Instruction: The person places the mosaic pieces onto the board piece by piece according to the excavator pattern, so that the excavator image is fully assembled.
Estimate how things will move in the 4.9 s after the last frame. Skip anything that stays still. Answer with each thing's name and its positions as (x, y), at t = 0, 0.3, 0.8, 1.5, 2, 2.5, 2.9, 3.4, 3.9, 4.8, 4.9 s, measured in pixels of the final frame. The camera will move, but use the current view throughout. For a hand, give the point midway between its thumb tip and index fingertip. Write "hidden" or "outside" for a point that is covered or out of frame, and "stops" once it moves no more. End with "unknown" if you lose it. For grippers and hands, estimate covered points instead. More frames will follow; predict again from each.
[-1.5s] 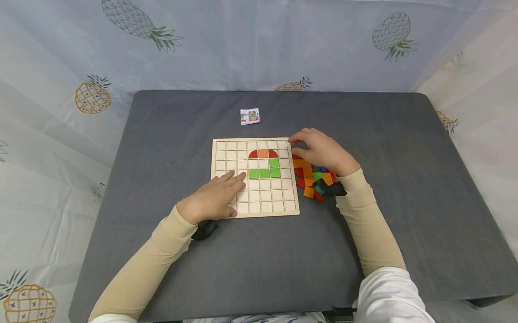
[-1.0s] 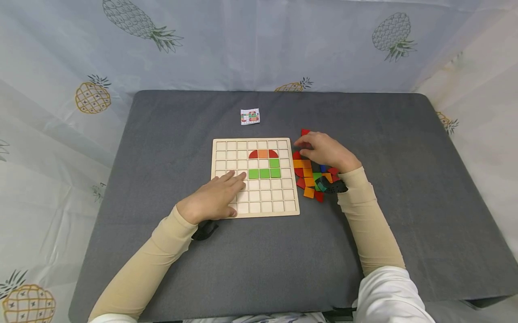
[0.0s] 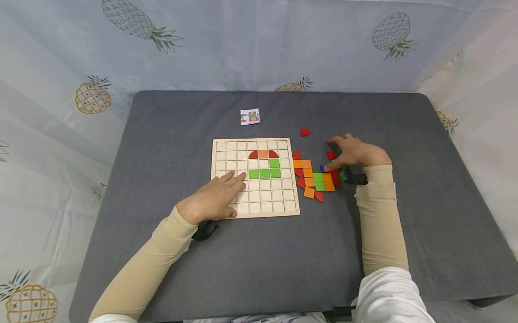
green square tile: (318, 178) (318, 178) (313, 153) (308, 144) (273, 151) (254, 165) stops
right hand: (329, 155) (318, 156) (317, 143) (307, 143) (273, 157) (253, 169) (251, 172) (252, 170) (256, 162) (320, 145) (322, 146)

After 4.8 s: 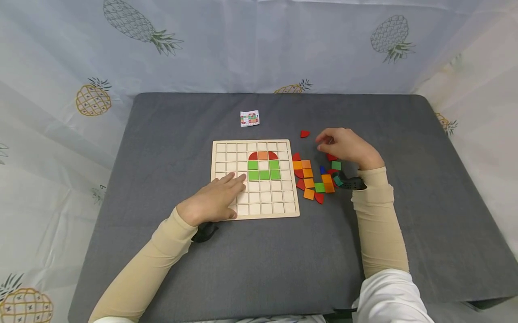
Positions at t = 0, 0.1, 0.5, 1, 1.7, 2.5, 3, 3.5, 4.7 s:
red quarter-circle tile: (331, 157) (331, 157) (331, 157) (329, 156) (300, 141) (265, 164) stops
right hand: (319, 147) (321, 147) (332, 154) (333, 156) (300, 145) (267, 161) (264, 163) (262, 165) (289, 145)

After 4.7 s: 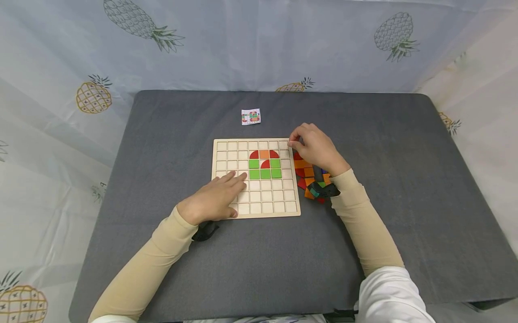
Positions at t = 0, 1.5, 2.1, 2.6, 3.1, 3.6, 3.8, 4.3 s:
pale orange square tile: (308, 164) (307, 164) (307, 160) (306, 156) (289, 171) stops
right hand: (291, 144) (309, 161) (309, 160) (306, 159) (290, 169) stops

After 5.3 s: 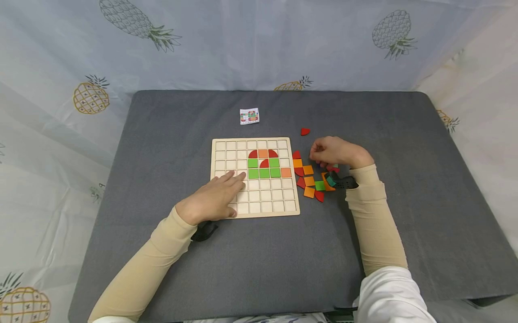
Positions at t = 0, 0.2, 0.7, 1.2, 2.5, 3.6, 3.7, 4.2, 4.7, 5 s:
blue semicircle tile: (317, 161) (312, 149) (313, 152) (307, 146) (287, 164) stops
right hand: (312, 157) (313, 151) (314, 153) (306, 145) (286, 160) (286, 159) (288, 155) (303, 142) (299, 150) (297, 155)

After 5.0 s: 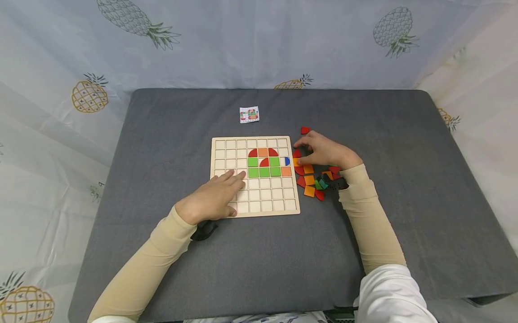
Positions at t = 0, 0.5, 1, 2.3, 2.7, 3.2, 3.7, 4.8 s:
orange square tile: (297, 161) (297, 158) (298, 158) (297, 156) (296, 156) (297, 154) (296, 149) (278, 181)
red quarter-circle tile: (297, 153) (297, 151) (299, 150) (303, 150) (303, 150) hidden hidden (308, 152)
left hand: (238, 201) (238, 200) (238, 201) (238, 201) (238, 201) (238, 200) (232, 200) (219, 193)
right hand: (297, 154) (297, 153) (297, 153) (299, 156) (297, 156) (294, 155) (293, 153) (275, 184)

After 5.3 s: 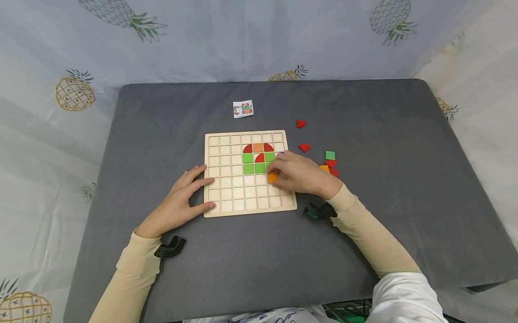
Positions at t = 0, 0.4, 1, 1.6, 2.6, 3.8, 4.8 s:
orange square tile: (305, 164) (305, 164) (305, 164) (306, 161) (263, 176) (261, 180) (261, 180)
right hand: (271, 180) (283, 166) (311, 159) (308, 161) (264, 174) (272, 180) (312, 161)

